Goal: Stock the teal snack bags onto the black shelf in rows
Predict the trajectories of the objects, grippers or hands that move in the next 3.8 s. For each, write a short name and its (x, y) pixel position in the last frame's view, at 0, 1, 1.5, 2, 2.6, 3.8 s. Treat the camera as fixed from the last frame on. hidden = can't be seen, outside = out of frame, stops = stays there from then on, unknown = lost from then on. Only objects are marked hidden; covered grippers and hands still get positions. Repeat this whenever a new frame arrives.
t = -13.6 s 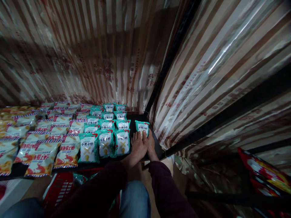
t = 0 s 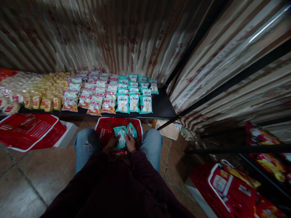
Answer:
teal snack bag: (120, 137) (123, 135) (123, 136) (123, 136) (125, 134) (155, 113)

